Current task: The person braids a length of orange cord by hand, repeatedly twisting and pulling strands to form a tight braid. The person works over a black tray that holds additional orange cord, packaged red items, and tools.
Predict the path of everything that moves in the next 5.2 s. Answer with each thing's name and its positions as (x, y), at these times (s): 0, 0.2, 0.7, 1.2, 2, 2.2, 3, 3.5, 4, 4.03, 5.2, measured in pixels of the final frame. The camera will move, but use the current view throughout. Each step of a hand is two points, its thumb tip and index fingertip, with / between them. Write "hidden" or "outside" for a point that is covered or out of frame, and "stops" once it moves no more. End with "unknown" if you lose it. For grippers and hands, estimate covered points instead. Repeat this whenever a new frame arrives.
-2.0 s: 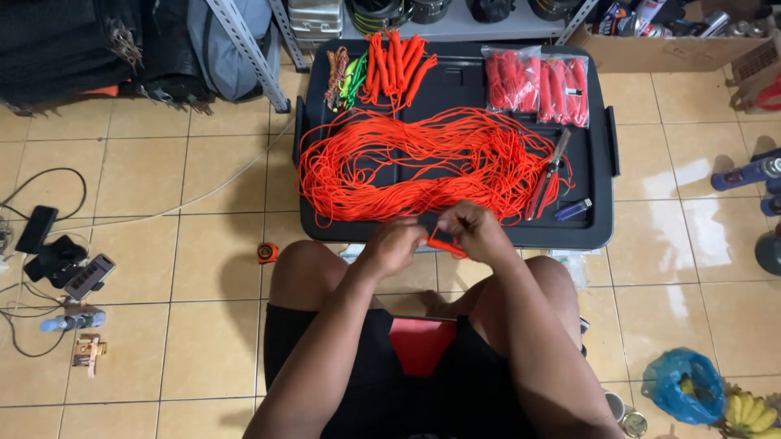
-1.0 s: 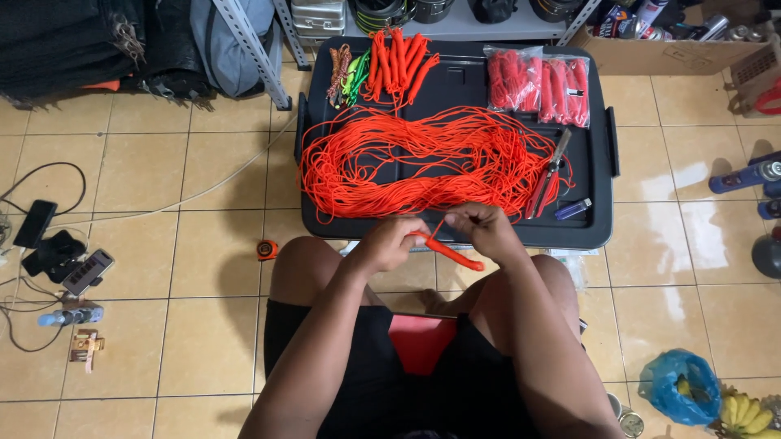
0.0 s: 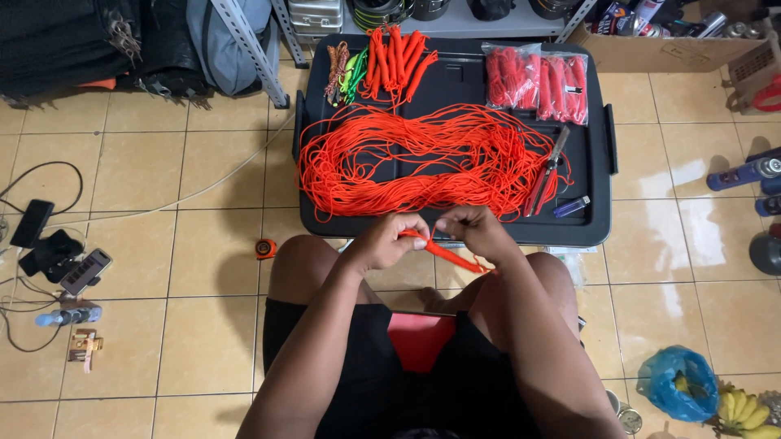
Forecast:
orange wrapped cord bundle: (442, 251) (448, 239) (381, 171) (420, 199) (432, 200) (420, 213) (418, 214) (418, 224) (446, 222) (443, 217) (430, 215)
left hand: (423, 243)/(429, 240) (422, 231)/(427, 225) (359, 189)/(358, 182) (402, 203)/(402, 198) (422, 210)/(422, 203) (420, 202)/(419, 201) (413, 205)/(414, 202) (408, 215)/(411, 211) (417, 214)/(420, 210) (414, 211)/(417, 208) (409, 215)/(410, 206)
right hand: (436, 225)/(436, 224) (437, 253)/(426, 240) (444, 241)/(434, 242) (409, 219)/(413, 211) (429, 200)/(430, 218) (425, 199)/(427, 220) (424, 204)/(423, 222) (424, 226)/(422, 221) (419, 235)/(416, 238) (416, 241)/(414, 243) (413, 262)/(415, 264)

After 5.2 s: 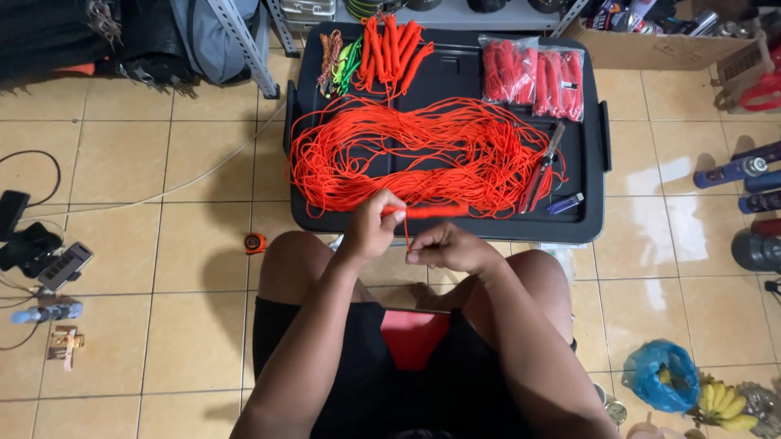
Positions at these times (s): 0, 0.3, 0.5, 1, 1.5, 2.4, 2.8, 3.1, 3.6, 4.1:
orange wrapped cord bundle: (426, 212) (437, 248) (448, 252) (412, 224) (447, 229) (413, 213) (418, 201) (420, 217) (387, 217) (367, 216)
left hand: (405, 212)/(406, 203) (412, 242)/(414, 237) (419, 241)/(422, 237) (405, 219)/(408, 212) (412, 224)/(417, 213) (410, 215)/(416, 201) (435, 213)/(424, 206) (421, 204)/(418, 205) (377, 181)/(385, 186) (344, 181)/(355, 181)
right hand: (408, 260)/(411, 262) (440, 226)/(438, 222) (428, 221)/(428, 221) (413, 249)/(408, 244) (420, 223)/(416, 215) (424, 203)/(420, 210) (437, 195)/(434, 205) (426, 198)/(424, 210) (440, 201)/(436, 200) (393, 254)/(395, 238)

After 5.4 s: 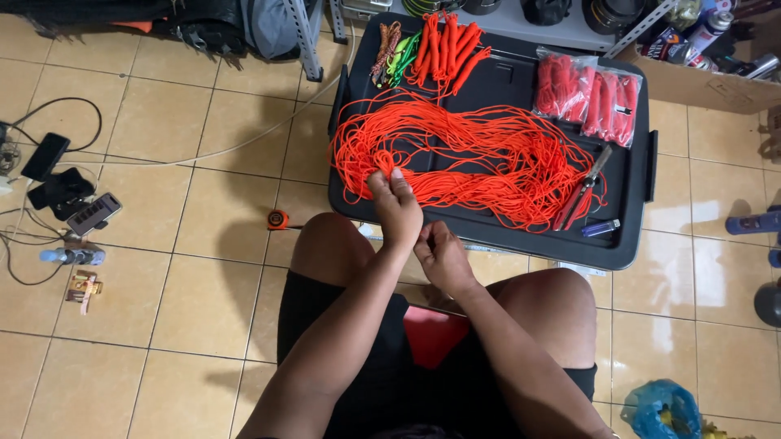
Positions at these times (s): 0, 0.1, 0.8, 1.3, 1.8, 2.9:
orange wrapped cord bundle: (389, 174) (389, 174) (382, 181) (386, 202) (386, 200) (387, 178)
left hand: (399, 173)/(397, 176) (400, 174)/(398, 177) (390, 174)/(387, 178) (374, 173)/(373, 178) (383, 175)/(382, 181) (394, 178)/(394, 185)
right hand: (420, 240)/(426, 237) (420, 242)/(425, 240) (420, 239)/(424, 236) (418, 237)/(418, 236) (413, 240)/(419, 240) (417, 252)/(420, 255)

